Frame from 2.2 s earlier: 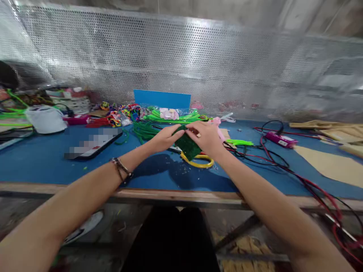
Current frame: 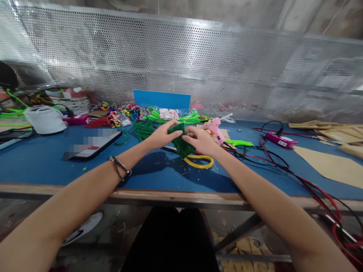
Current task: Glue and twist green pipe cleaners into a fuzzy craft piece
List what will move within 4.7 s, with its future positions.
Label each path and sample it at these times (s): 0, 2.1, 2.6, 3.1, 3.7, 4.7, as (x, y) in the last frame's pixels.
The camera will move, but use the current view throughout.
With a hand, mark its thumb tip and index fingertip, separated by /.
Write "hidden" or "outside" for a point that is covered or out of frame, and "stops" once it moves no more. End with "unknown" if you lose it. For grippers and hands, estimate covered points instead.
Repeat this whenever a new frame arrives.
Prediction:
dark green pipe cleaner craft piece: (183, 142) (175, 158) (170, 168) (197, 148) (184, 154) (181, 139)
right hand: (182, 137)/(185, 138) (175, 153)/(180, 158) (173, 164)/(177, 168) unknown

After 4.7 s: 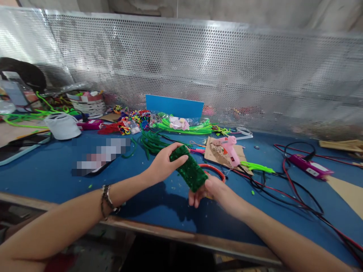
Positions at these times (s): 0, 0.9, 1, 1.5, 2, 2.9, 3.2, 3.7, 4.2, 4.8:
dark green pipe cleaner craft piece: (189, 168) (192, 166) (189, 163) (161, 186) (171, 178) (190, 160) (193, 162) (192, 167) (187, 166) (190, 169)
yellow-handled scissors: (203, 191) (203, 191) (203, 191) (195, 183) (200, 189) stops
left hand: (189, 156)/(188, 153) (186, 160)/(181, 164) (181, 159)/(177, 161) (161, 180)/(160, 164) (172, 167)/(172, 161) (194, 170)/(191, 158) (194, 170)/(192, 164) (191, 166)/(192, 168) (193, 165)/(185, 173) (192, 169)/(188, 171)
right hand: (201, 180)/(191, 187) (201, 172)/(208, 185) (204, 172)/(209, 190) (195, 184)/(193, 181) (176, 214)/(165, 180) (194, 168)/(196, 159) (192, 166)/(191, 165) (190, 169)/(192, 171) (184, 178)/(186, 187) (194, 166)/(189, 171)

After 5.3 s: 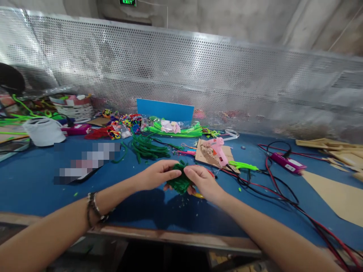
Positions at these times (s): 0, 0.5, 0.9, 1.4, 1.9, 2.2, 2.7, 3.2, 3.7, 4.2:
dark green pipe cleaner craft piece: (180, 179) (166, 188) (165, 188) (163, 188) (159, 192) (156, 190) (166, 192) (161, 192) (160, 186) (159, 191)
yellow-handled scissors: (197, 194) (189, 184) (188, 183) (187, 178) (204, 170) (219, 183) (224, 190) stops
red-handled scissors: (210, 174) (194, 176) (191, 174) (188, 172) (205, 163) (220, 177) (225, 179) stops
left hand: (184, 173)/(179, 178) (170, 187)/(173, 169) (175, 206)/(183, 182) (161, 195)/(172, 181) (157, 191)/(163, 188) (152, 185)/(158, 185) (163, 190)/(165, 191) (159, 184)/(166, 170) (165, 213)/(170, 193) (170, 240)/(161, 202)
right hand: (184, 167)/(184, 183) (182, 174)/(191, 184) (185, 174)/(192, 183) (181, 189)/(181, 168) (201, 177)/(197, 160) (221, 190)/(211, 174) (171, 224)/(159, 209) (171, 253)/(159, 207) (171, 257)/(160, 205) (174, 253)/(166, 200)

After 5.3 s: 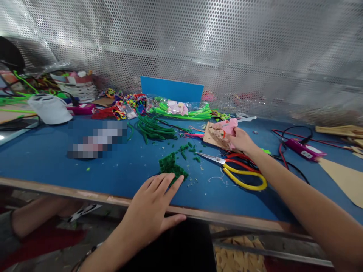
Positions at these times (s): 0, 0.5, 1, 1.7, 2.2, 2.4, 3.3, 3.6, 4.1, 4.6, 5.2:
dark green pipe cleaner craft piece: (172, 168) (174, 169) (175, 167) (173, 161) (177, 166) (180, 167) (186, 166) (184, 164) (180, 168) (180, 168) (180, 160)
pink hot glue gun: (228, 128) (232, 126) (214, 146) (224, 135) (221, 138) (221, 138) (221, 138) (222, 137) (233, 127) (230, 129) (239, 127)
left hand: (185, 215)/(183, 177) (175, 204)/(178, 182) (175, 189)/(165, 174) (165, 173)/(167, 170) (161, 157)/(172, 154) (172, 168)/(172, 146) (200, 209)/(186, 165) (190, 177)/(189, 157) unknown
right hand: (227, 135)/(227, 135) (219, 140)/(233, 140) (211, 156)/(221, 160) (218, 146)/(226, 150) (215, 150)/(224, 153) (216, 149)/(225, 152) (218, 150)/(225, 152) (216, 149)/(226, 152) (223, 140)/(231, 143) (219, 141)/(226, 143) (222, 142)/(231, 145)

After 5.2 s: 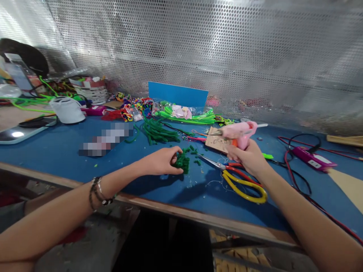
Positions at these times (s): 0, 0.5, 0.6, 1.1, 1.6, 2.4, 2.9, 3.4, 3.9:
dark green pipe cleaner craft piece: (181, 162) (183, 161) (181, 161) (180, 164) (180, 174) (178, 178) (180, 175) stops
pink hot glue gun: (239, 132) (203, 156) (204, 157) (212, 149) (207, 156) (203, 162) (206, 162) (208, 162) (211, 162)
left hand: (184, 172)/(183, 160) (181, 166)/(183, 160) (177, 164)/(180, 158) (176, 162)/(177, 157) (178, 162)/(182, 156) (178, 165)/(176, 164) stops
right hand: (223, 147)/(232, 150) (196, 165)/(192, 163) (195, 165)/(191, 163) (204, 157)/(208, 160) (213, 168)/(217, 170) (206, 173)/(204, 168) (211, 171)/(204, 166) (214, 169)/(209, 169) (217, 172)/(215, 172)

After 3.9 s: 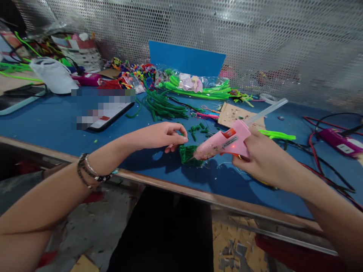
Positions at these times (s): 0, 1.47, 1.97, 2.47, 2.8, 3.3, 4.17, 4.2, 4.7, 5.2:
pink hot glue gun: (227, 142) hidden (235, 141) (240, 142) (243, 143) (247, 144) (226, 127) (224, 127) (226, 129) (227, 130)
left hand: (188, 142)/(185, 142) (188, 142)/(185, 143) (188, 143)/(185, 144) (188, 143)/(185, 144) (189, 143)/(185, 144) (189, 144)/(186, 144) (189, 143)/(189, 136) (189, 143)/(189, 136) (190, 142)/(190, 136) (193, 156)/(193, 140)

